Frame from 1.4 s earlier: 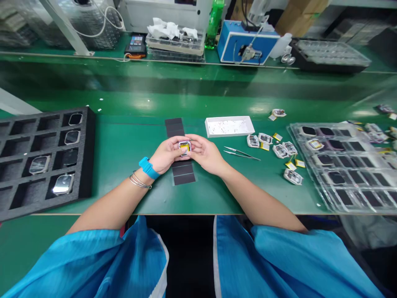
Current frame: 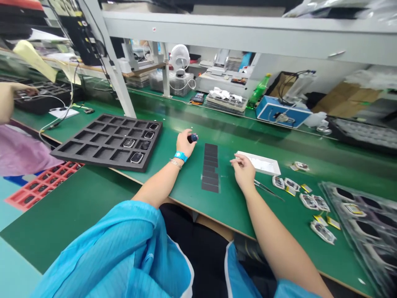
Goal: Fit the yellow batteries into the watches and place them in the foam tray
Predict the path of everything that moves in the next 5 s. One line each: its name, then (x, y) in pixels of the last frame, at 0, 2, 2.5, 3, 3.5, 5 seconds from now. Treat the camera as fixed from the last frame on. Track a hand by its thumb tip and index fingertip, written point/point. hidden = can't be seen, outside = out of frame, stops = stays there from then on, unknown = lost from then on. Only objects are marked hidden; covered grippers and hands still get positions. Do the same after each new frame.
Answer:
purple smartwatch with wired yellow battery: (193, 137) (198, 138) (141, 121) (139, 127) (137, 132) (137, 132)
silver smartwatch with wired yellow battery: hidden (287, 144) (250, 152) (247, 151) (224, 156) (219, 156)
left hand: (195, 143)/(192, 132) (199, 143)/(197, 130) (148, 128)/(138, 117) (145, 129)/(138, 125) (228, 159)/(231, 154) (223, 163)/(220, 153)
right hand: (234, 161)/(234, 155) (277, 146)/(281, 145) (244, 154)/(257, 145) (240, 154)/(254, 144) (222, 162)/(230, 149) (222, 161)/(219, 162)

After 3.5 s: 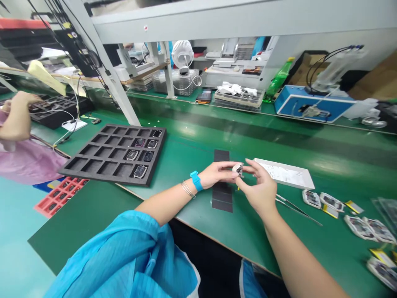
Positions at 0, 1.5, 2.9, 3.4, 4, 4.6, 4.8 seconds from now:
silver smartwatch with wired yellow battery: (238, 169) (231, 168) (231, 168) (232, 168) (228, 164) (230, 169) (234, 178)
left hand: (243, 176)/(245, 166) (236, 179)/(232, 164) (233, 173)/(231, 161) (236, 176)/(233, 162) (230, 167)/(227, 156) (230, 171)/(232, 161) (234, 179)/(238, 171)
right hand: (235, 175)/(244, 159) (234, 174)/(231, 175) (244, 169)/(243, 168) (240, 172)/(238, 173) (230, 174)/(233, 167) (246, 169)/(247, 163) (241, 170)/(240, 165)

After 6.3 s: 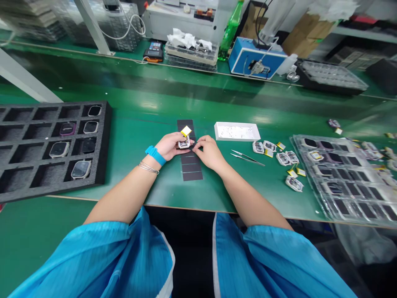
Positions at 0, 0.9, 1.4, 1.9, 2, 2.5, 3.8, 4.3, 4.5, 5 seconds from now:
silver smartwatch with wired yellow battery: (184, 142) (189, 148) (190, 149) (189, 149) (188, 149) (190, 148) (190, 143) (196, 145) (196, 145) (146, 124)
left hand: (187, 139)/(187, 137) (194, 144)/(192, 140) (195, 146)/(193, 142) (194, 146)/(193, 143) (195, 146)/(193, 142) (200, 144)/(193, 141) (194, 142)/(194, 135) (206, 150)/(205, 146) (204, 149)/(203, 145) (145, 119)/(144, 112)
right hand: (193, 148)/(192, 151) (194, 148)/(201, 147) (196, 149)/(198, 145) (195, 150)/(195, 148) (194, 150)/(194, 148) (193, 143)/(197, 135) (193, 145)/(188, 143) (190, 156)/(186, 141) (190, 154)/(186, 140) (204, 135)/(208, 128)

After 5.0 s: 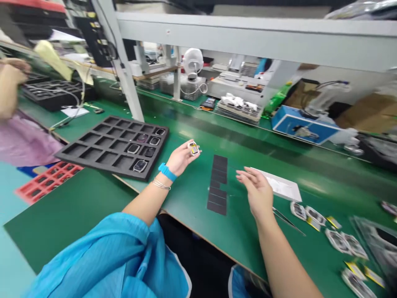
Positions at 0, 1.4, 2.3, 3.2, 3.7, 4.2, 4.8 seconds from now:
silver smartwatch with wired yellow battery: (194, 149) hidden hidden hidden hidden (140, 161) (140, 161)
purple smartwatch with wired yellow battery: hidden (394, 200) (309, 153) (245, 175) (242, 173) stops
left hand: (195, 146)/(195, 141) (226, 181)/(226, 169) (232, 175)/(229, 162) (237, 180)/(232, 165) (236, 182)/(229, 166) (236, 182)/(230, 167) (235, 179)/(234, 165)
right hand: (239, 173)/(243, 169) (383, 193)/(381, 192) (287, 158)/(292, 149) (229, 174)/(227, 174) (229, 177)/(226, 176) (233, 179)/(229, 177) (246, 178)/(240, 177)

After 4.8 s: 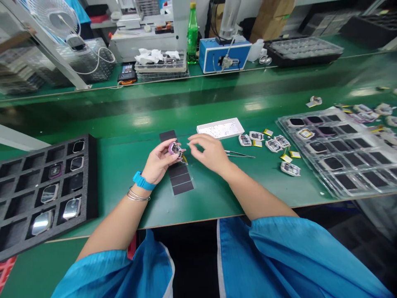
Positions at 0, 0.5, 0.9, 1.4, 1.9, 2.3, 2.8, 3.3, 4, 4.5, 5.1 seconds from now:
purple smartwatch with wired yellow battery: (176, 150) (177, 152) (171, 152) (170, 152) (180, 160) (181, 160) (182, 160) (176, 157) (166, 156) (166, 157) (170, 159)
left hand: (180, 155)/(176, 140) (177, 156)/(173, 143) (170, 156)/(167, 142) (171, 158)/(165, 144) (180, 161)/(178, 150) (180, 161)/(180, 151) (186, 160)/(189, 154) (181, 155)/(180, 152) (169, 154)/(169, 151) (169, 155)/(168, 150) (174, 156)/(172, 152)
right hand: (193, 145)/(188, 147) (185, 149)/(184, 148) (179, 159)/(176, 146) (186, 152)/(187, 143) (184, 152)/(182, 142) (183, 151)/(180, 142) (182, 152)/(179, 145) (185, 148)/(182, 140) (178, 162)/(176, 163) (177, 160)/(177, 163) (178, 158)/(183, 160)

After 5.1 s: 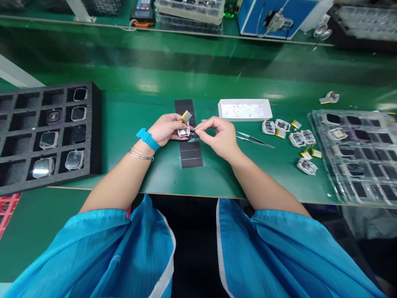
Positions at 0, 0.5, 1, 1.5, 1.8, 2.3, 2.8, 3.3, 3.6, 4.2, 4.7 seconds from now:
purple smartwatch with wired yellow battery: (184, 130) (188, 136) (188, 135) (191, 135) (192, 134) (191, 130) (194, 128) (192, 124) (173, 114) (164, 102) (149, 92)
left hand: (189, 128)/(186, 123) (194, 133)/(194, 129) (193, 132)/(192, 129) (193, 133)/(195, 129) (196, 136)/(196, 128) (189, 126)/(198, 122) (201, 130)/(200, 119) (199, 128)/(199, 117) (185, 118)/(183, 110) (178, 111)/(168, 93) (160, 101)/(145, 73)
right hand: (195, 130)/(200, 132) (191, 137)/(199, 129) (192, 137)/(194, 136) (196, 124)/(198, 125) (198, 125)/(197, 126) (194, 129)/(187, 129) (193, 134)/(193, 113) (194, 130)/(196, 113) (206, 117)/(207, 111) (204, 121)/(204, 116) (204, 122)/(204, 117)

